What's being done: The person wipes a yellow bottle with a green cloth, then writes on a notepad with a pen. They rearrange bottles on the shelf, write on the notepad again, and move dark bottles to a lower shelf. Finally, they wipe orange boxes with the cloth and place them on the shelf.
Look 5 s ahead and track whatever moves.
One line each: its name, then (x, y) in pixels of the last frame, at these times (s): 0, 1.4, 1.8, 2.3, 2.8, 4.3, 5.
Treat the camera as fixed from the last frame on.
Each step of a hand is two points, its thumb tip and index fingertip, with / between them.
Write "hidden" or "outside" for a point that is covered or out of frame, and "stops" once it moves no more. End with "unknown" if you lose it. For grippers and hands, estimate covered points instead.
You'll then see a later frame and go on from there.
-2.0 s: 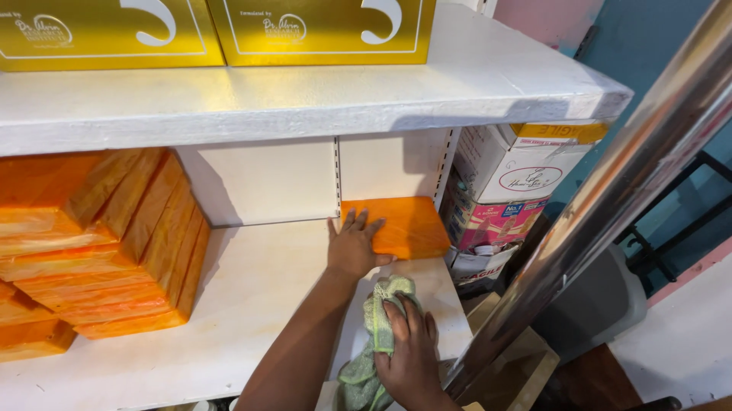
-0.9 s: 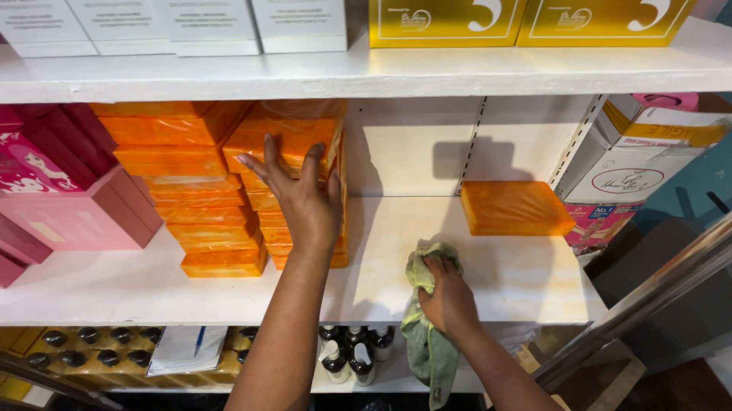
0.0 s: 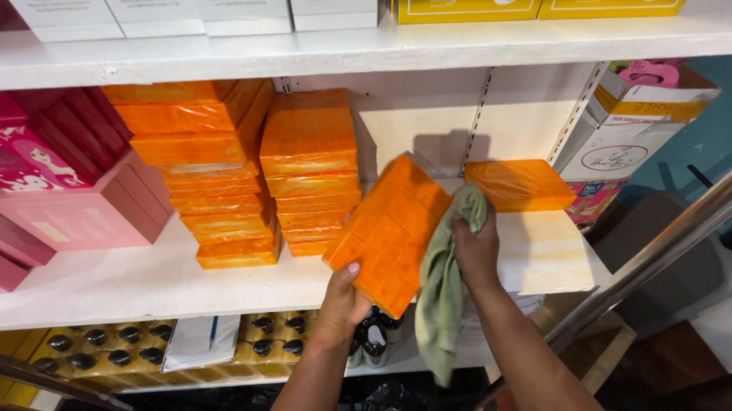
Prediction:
green cloth: (444, 280) (448, 270) (385, 306) (457, 308) (533, 262) (436, 292) (498, 296)
orange wrapped box: (389, 234) (405, 275) (422, 251) (423, 233) (467, 227) (416, 270) (433, 250)
left hand: (355, 267)/(367, 230) (358, 255)/(399, 245) (352, 250)/(403, 261) (379, 248)/(421, 225) (432, 250)/(425, 240) (367, 251)/(393, 242) (406, 273)/(384, 256)
right hand: (457, 217)/(470, 194) (436, 217)/(434, 194) (374, 340)/(380, 282) (448, 283)/(447, 222) (556, 211)/(579, 173) (415, 264)/(418, 231) (502, 259)/(503, 229)

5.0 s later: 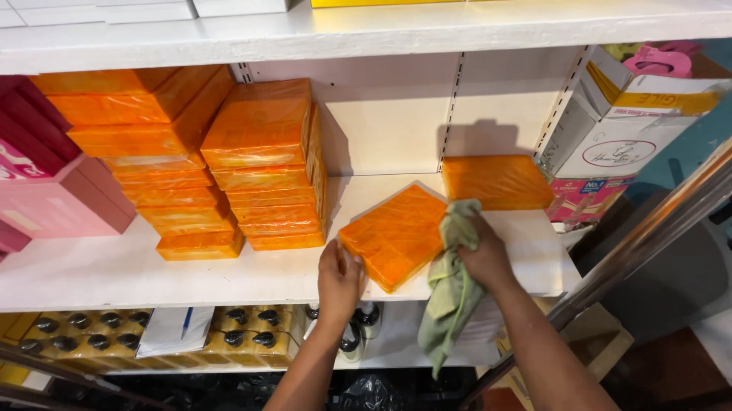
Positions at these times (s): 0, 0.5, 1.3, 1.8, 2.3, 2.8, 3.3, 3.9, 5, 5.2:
green cloth: (452, 283) (463, 280) (515, 265) (520, 257) (511, 264) (509, 265) (486, 270) (455, 282) (394, 280) (346, 261)
orange wrapped box: (395, 235) (412, 234) (504, 181) (507, 172) (509, 166) (510, 167) (512, 166) (494, 168) stops
orange wrapped box: (260, 123) (260, 123) (260, 123) (260, 123) (260, 123) (260, 123) (260, 123) (260, 123) (337, 236) (381, 227)
left hand: (356, 258)/(338, 240) (422, 280)/(385, 230) (496, 219)/(504, 190) (488, 196)/(483, 172) (501, 205)/(480, 164) (497, 193)/(473, 169) (499, 190)/(476, 167) (323, 156)/(288, 130) (297, 274)/(323, 244) (315, 264)/(342, 243)
right hand: (458, 245)/(461, 214) (473, 259)/(489, 223) (539, 237)/(569, 212) (528, 250)/(552, 218) (527, 246)/(549, 216) (523, 247)/(544, 217) (487, 230)/(525, 201) (422, 253)/(463, 214) (391, 226)/(401, 203) (328, 300)/(325, 256)

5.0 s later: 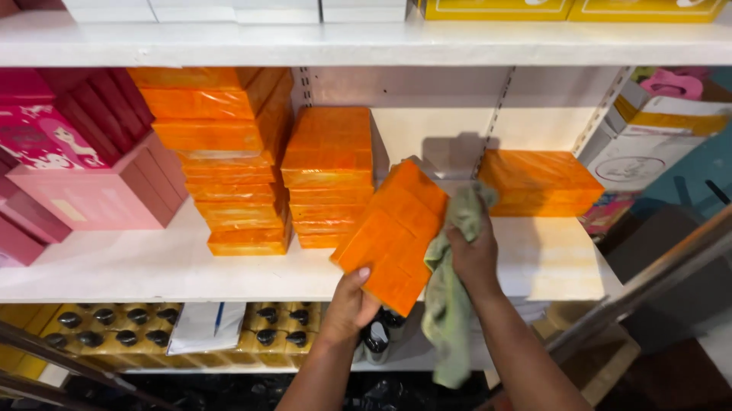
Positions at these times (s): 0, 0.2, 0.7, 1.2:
green cloth: (453, 280) (414, 259) (469, 285) (443, 279)
orange wrapped box: (392, 236) (435, 228) (424, 265) (426, 225)
left hand: (365, 271)/(382, 243) (379, 262)/(399, 243) (379, 259)/(424, 241) (363, 254)/(432, 239)
right hand: (451, 226)/(458, 204) (394, 298)/(396, 254) (470, 231)/(485, 209) (406, 313)/(463, 237)

